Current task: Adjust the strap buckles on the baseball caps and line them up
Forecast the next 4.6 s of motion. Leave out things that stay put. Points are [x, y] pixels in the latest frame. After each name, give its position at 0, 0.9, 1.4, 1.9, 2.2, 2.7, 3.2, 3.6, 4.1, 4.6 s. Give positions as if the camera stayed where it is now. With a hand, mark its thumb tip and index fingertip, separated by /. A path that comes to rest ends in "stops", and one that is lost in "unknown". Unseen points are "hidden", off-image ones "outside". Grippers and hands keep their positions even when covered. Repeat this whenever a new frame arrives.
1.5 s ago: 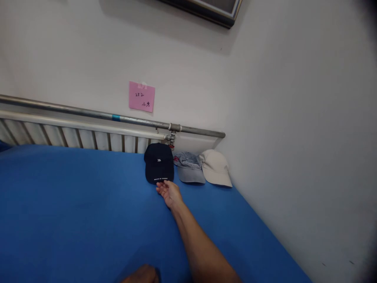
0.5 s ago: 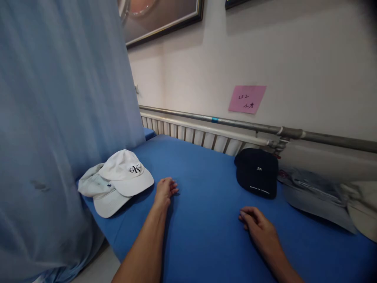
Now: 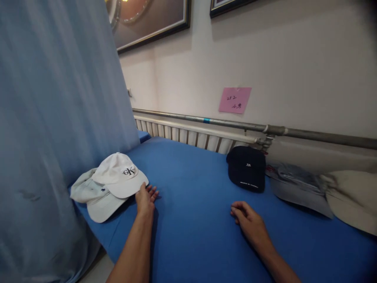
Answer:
white CK baseball cap: [120, 175] [237, 238] [234, 233] [249, 240] [240, 240] [244, 238] [234, 233] [238, 236] [235, 236] [238, 244]
left hand: [144, 182]/[147, 182] [205, 192]/[204, 185] [203, 193]/[204, 183] [218, 230]/[225, 239] [219, 241]/[225, 243] [229, 244]/[229, 247] [227, 240]/[225, 244] [223, 239]/[225, 241] [233, 243]/[226, 246] [229, 236]/[224, 239]

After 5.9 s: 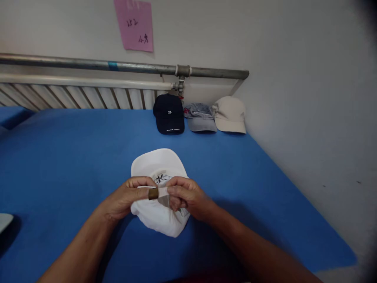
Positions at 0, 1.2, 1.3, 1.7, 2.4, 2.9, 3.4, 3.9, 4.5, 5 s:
white CK baseball cap: [160, 192] [161, 194] [161, 194] [160, 195] [160, 195] [161, 196] [160, 195] [160, 199] [161, 201] [160, 203]
left hand: [157, 190]/[153, 193] [155, 186]/[156, 193] [151, 179]/[156, 191] [159, 197]/[154, 202] [158, 194]/[155, 201] [157, 217]/[154, 207] [159, 204]/[152, 206] [157, 208]/[156, 214] [146, 211]/[143, 219] [146, 219]/[137, 224]
right hand: [167, 188]/[167, 192] [173, 191]/[170, 184] [173, 191]/[170, 184] [169, 195]/[169, 190] [161, 206]/[165, 199] [161, 206]/[164, 205] [163, 203]/[165, 204] [177, 206]/[177, 199] [188, 204]/[189, 196] [189, 209]/[188, 201]

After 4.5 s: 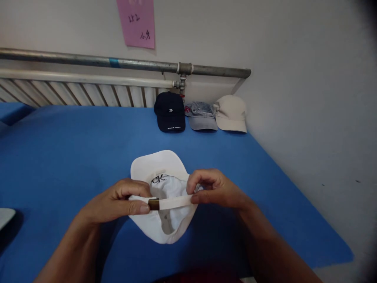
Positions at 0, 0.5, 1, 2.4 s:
white CK baseball cap: [163, 197] [162, 198] [162, 199] [132, 179]
left hand: [148, 207]/[145, 214] [148, 214]/[139, 219] [149, 214]/[138, 219] [87, 149]/[94, 140]
right hand: [190, 200]/[191, 193] [191, 205]/[189, 197] [192, 206]/[190, 200] [176, 179]/[173, 179]

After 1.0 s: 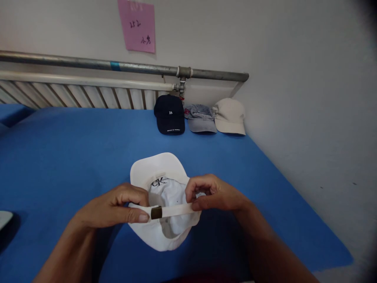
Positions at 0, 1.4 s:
white CK baseball cap: [161, 201] [132, 181]
left hand: [148, 217]/[138, 222] [88, 151]/[95, 142]
right hand: [191, 209]/[189, 202] [176, 181]/[173, 181]

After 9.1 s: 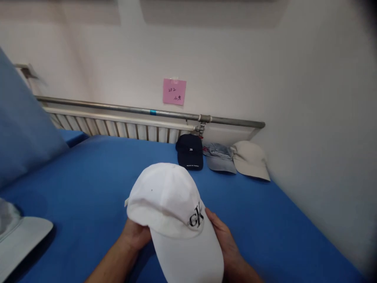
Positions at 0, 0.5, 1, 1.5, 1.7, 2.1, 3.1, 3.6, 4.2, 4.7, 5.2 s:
white CK baseball cap: [175, 218] [178, 211] [179, 224] [192, 213] [201, 205] [212, 214] [184, 192] [192, 215] [178, 241] stops
left hand: [149, 190]/[161, 188] [154, 191]/[162, 186] [163, 191]/[177, 191] [168, 195]/[171, 190] [179, 214]/[175, 191] [201, 260]/[201, 212] [175, 204]/[167, 191] [157, 188]/[166, 196] [148, 190]/[144, 191] [154, 192]/[152, 195] [158, 195]/[158, 199]
right hand: [200, 207]/[191, 209] [203, 206]/[193, 203] [209, 204]/[202, 204] [216, 198]/[213, 196] [224, 195]/[219, 191] [232, 192]/[214, 187] [212, 202]/[205, 204] [213, 213]/[209, 201] [203, 236]/[196, 223] [207, 220]/[208, 222] [174, 198]/[166, 193]

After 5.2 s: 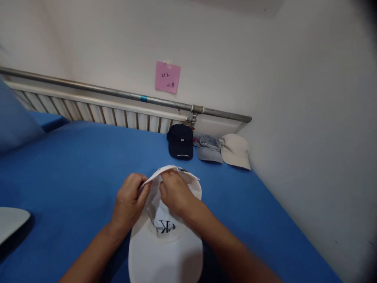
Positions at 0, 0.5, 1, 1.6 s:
white CK baseball cap: [166, 222] [167, 211] [165, 213] [161, 203]
left hand: [149, 182]/[148, 186] [147, 180]/[144, 181] [145, 181]/[142, 181] [129, 171]/[131, 175]
right hand: [164, 185]/[157, 180] [157, 239]/[151, 241] [121, 279]/[131, 265] [186, 226]/[176, 232]

